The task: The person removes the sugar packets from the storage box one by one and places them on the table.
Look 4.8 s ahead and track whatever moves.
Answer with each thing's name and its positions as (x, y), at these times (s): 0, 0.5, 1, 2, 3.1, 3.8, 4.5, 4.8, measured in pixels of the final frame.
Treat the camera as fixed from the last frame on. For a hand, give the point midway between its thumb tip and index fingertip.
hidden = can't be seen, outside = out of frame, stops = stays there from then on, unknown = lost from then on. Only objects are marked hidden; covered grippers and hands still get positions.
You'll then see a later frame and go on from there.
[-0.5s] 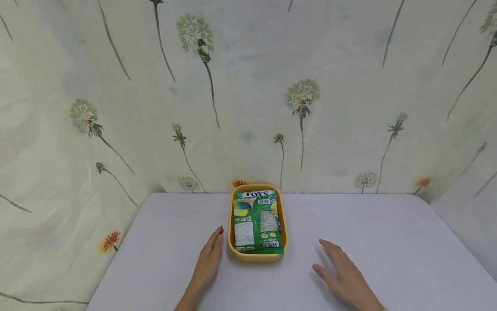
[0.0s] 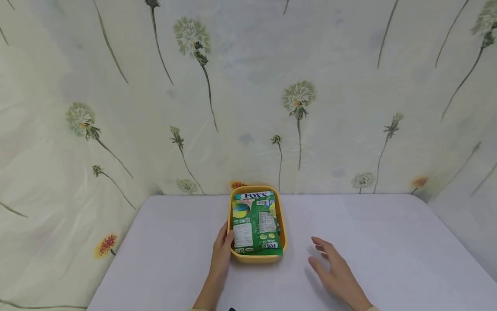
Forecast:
green Fox's candy packet: (256, 228) (256, 228) (256, 228) (256, 228) (251, 225) (251, 225) (256, 222) (263, 217)
right hand: (318, 244) (312, 236) (299, 226) (279, 222) (270, 219) (267, 228) (278, 217) (284, 213)

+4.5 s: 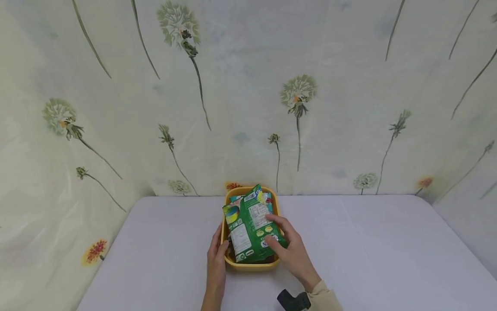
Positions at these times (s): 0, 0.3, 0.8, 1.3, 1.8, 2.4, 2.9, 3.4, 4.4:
green Fox's candy packet: (252, 227) (259, 222) (269, 215) (279, 211) (287, 209) (292, 209) (297, 208) (302, 208) (305, 209)
right hand: (274, 222) (281, 218) (292, 213) (303, 208) (312, 206) (317, 206) (322, 205) (328, 204) (332, 204)

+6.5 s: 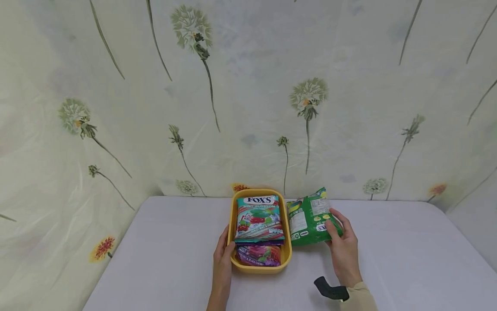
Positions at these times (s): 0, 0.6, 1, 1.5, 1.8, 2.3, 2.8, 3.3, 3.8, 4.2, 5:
right hand: (335, 212) (334, 214) (338, 216) (341, 221) (340, 224) (339, 227) (339, 227) (339, 228) (339, 228) (339, 228) (326, 213)

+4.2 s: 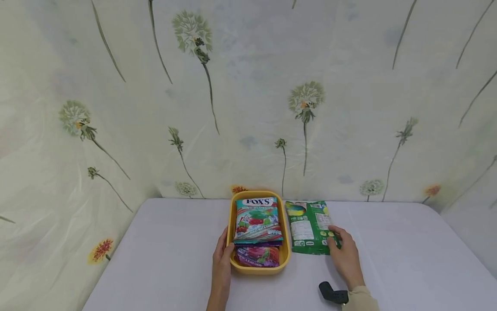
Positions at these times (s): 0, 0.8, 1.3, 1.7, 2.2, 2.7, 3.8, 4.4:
right hand: (337, 229) (323, 214) (293, 216) (285, 218) (279, 220) (274, 223) stops

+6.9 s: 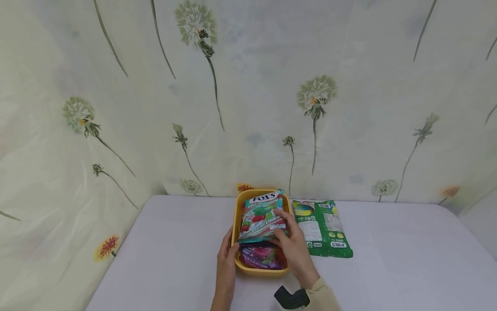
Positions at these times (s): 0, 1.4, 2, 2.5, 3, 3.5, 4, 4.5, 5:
teal Fox's mint candy packet: (262, 218) (269, 216) (277, 215) (283, 212) (295, 210) (307, 208) (314, 209) (329, 210) (345, 213)
right hand: (283, 216) (294, 212) (303, 210) (311, 208) (323, 204) (336, 203) (343, 202) (359, 203) (376, 207)

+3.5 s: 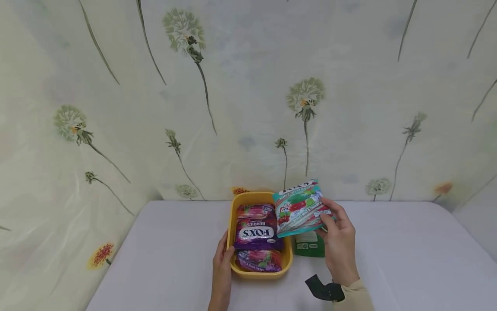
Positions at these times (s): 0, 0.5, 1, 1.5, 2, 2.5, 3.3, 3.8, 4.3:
teal Fox's mint candy packet: (301, 209) (308, 210) (323, 210) (339, 213) (351, 217) (359, 222) (366, 226) stops
right hand: (329, 203) (336, 202) (352, 203) (368, 206) (381, 210) (391, 216) (396, 224) (392, 226) (393, 227)

